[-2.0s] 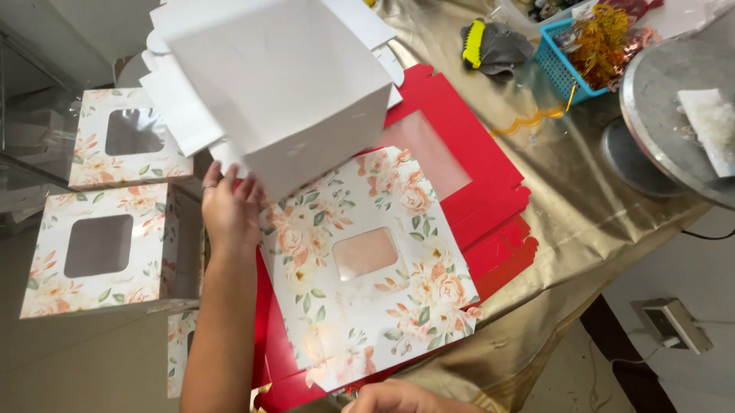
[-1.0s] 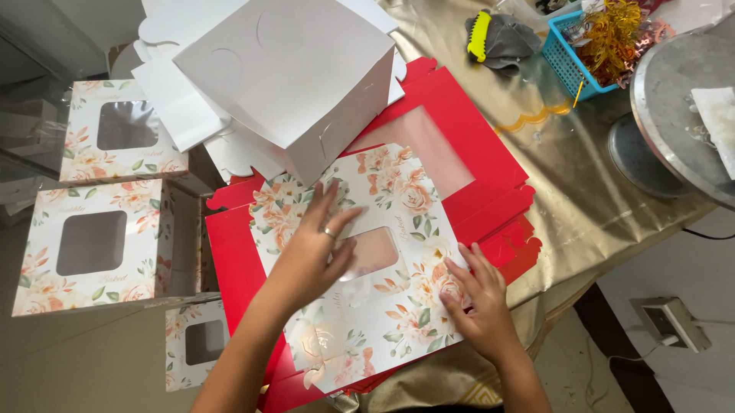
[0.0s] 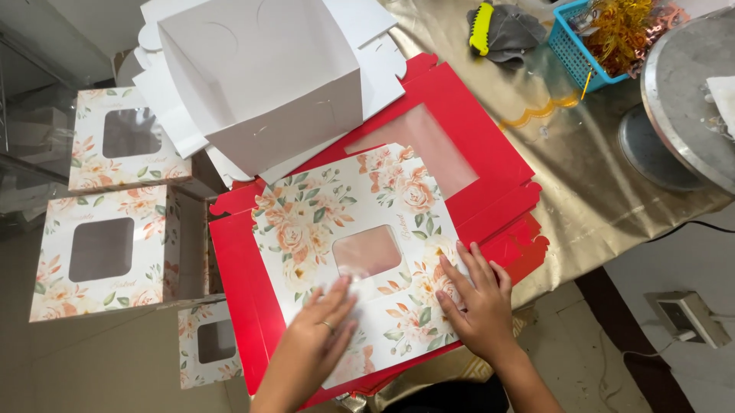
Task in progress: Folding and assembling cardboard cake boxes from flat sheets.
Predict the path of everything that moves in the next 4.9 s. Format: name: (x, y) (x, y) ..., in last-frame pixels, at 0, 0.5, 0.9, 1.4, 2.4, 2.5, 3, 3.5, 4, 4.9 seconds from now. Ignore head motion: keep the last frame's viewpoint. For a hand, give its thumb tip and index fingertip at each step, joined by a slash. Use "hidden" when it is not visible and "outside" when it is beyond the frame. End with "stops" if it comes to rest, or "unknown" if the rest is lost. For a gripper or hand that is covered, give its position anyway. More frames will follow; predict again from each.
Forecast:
flat floral lid sheet with window and white back: (366, 255) (366, 255) (366, 255) (366, 257) (377, 261) (379, 261) (552, 177) (525, 202) (353, 282) (345, 279)
left hand: (352, 323)/(354, 291) (339, 307)/(338, 290) (343, 304)/(337, 288) (344, 301)/(341, 288) (240, 320)/(236, 295) (214, 324)/(210, 302) (243, 317)/(245, 298) (251, 314)/(254, 295) (302, 317)/(306, 294) (402, 320)/(406, 285)
right hand: (440, 294)/(443, 258) (440, 293)/(444, 259) (440, 297)/(443, 259) (424, 356)/(416, 315) (432, 351)/(419, 319) (447, 346)/(433, 316) (641, 279)/(618, 273) (613, 271)/(596, 258) (454, 285)/(457, 261) (431, 290)/(440, 262)

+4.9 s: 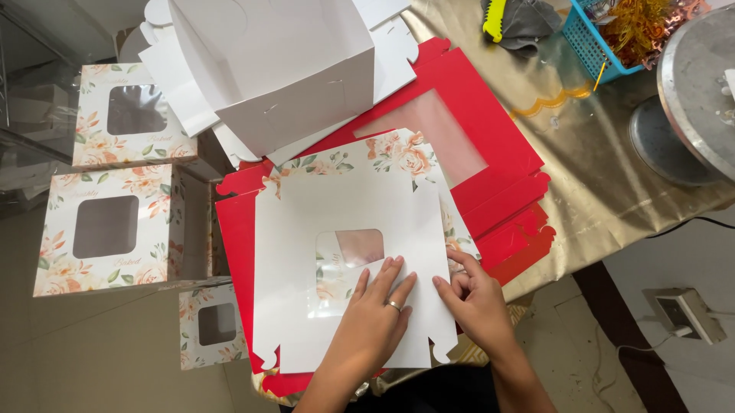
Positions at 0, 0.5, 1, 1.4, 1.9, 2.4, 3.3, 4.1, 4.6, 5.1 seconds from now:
left hand: (407, 311)/(411, 275) (396, 304)/(408, 269) (395, 303)/(408, 271) (393, 304)/(403, 277) (395, 301)/(387, 254) (412, 327)/(391, 258) (407, 311)/(408, 257) (407, 308)/(401, 258) stops
right hand: (436, 282)/(445, 254) (433, 280)/(444, 254) (411, 281)/(422, 253) (406, 280)/(410, 251) (401, 293)/(422, 242) (406, 293)/(415, 239) (406, 284)/(411, 238) (408, 285)/(407, 245) stops

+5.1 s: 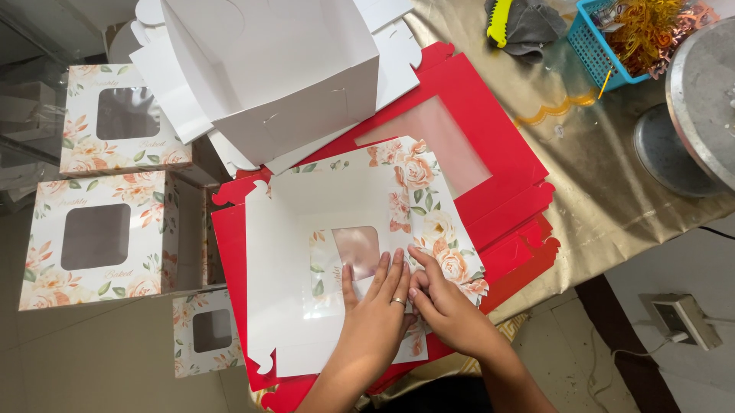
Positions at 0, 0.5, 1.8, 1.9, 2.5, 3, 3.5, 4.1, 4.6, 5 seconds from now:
right hand: (411, 291)/(410, 250) (411, 292)/(409, 251) (413, 290)/(410, 252) (413, 290)/(410, 252) (414, 272)/(413, 293) (392, 141)/(392, 165) (374, 155)/(374, 180) (347, 189)/(360, 199) (369, 167)/(375, 184) (371, 157)/(369, 169)

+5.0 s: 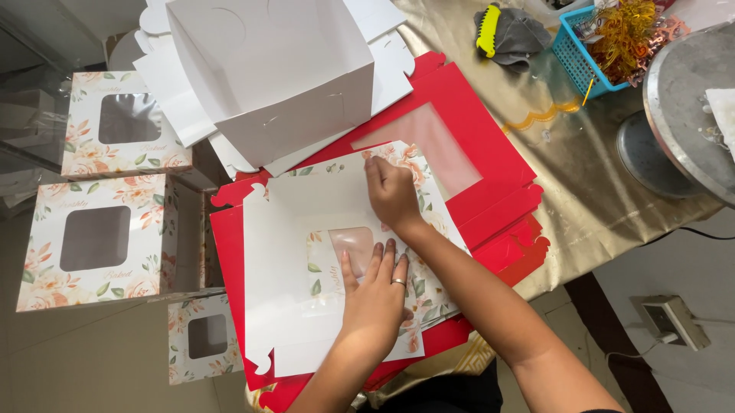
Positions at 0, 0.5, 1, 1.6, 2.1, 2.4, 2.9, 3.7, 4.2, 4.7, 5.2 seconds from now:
right hand: (366, 163)/(364, 174) (384, 147)/(382, 174) (368, 158)/(368, 178) (374, 154)/(366, 167) (373, 154)/(365, 167) (354, 170)/(361, 184) (356, 174)/(363, 188) (357, 170)/(365, 186) (358, 170)/(365, 185) (381, 150)/(377, 171) (414, 126)/(419, 158)

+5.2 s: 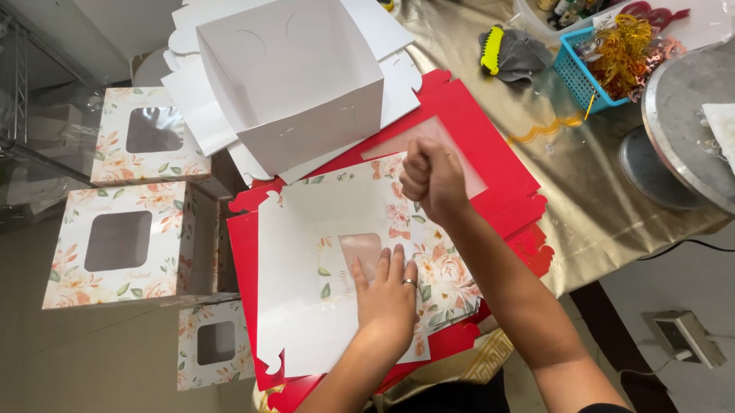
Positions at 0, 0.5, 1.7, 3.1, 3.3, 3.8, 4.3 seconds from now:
left hand: (411, 311)/(409, 261) (410, 326)/(408, 264) (414, 298)/(406, 263) (426, 310)/(404, 269) (426, 308)/(403, 266) stops
right hand: (421, 140)/(425, 170) (386, 191)/(395, 216) (397, 186)/(402, 211) (378, 205)/(388, 227) stops

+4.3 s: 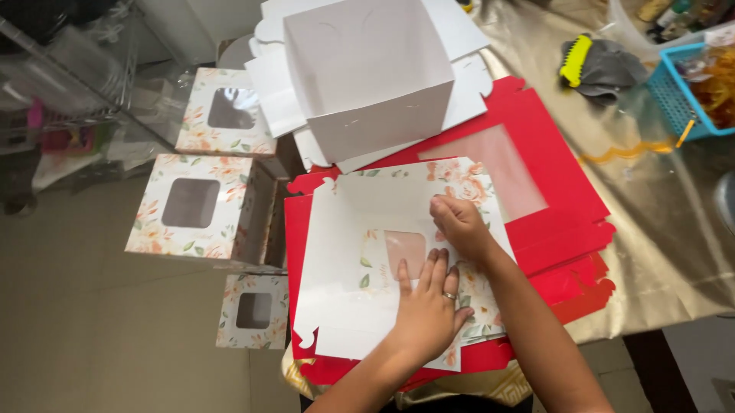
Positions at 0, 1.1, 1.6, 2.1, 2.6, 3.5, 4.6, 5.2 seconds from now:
right hand: (436, 203)/(439, 222) (435, 202)/(438, 226) (434, 203)/(439, 226) (433, 204)/(437, 225) (470, 187)/(471, 216) (434, 211)/(439, 231) stops

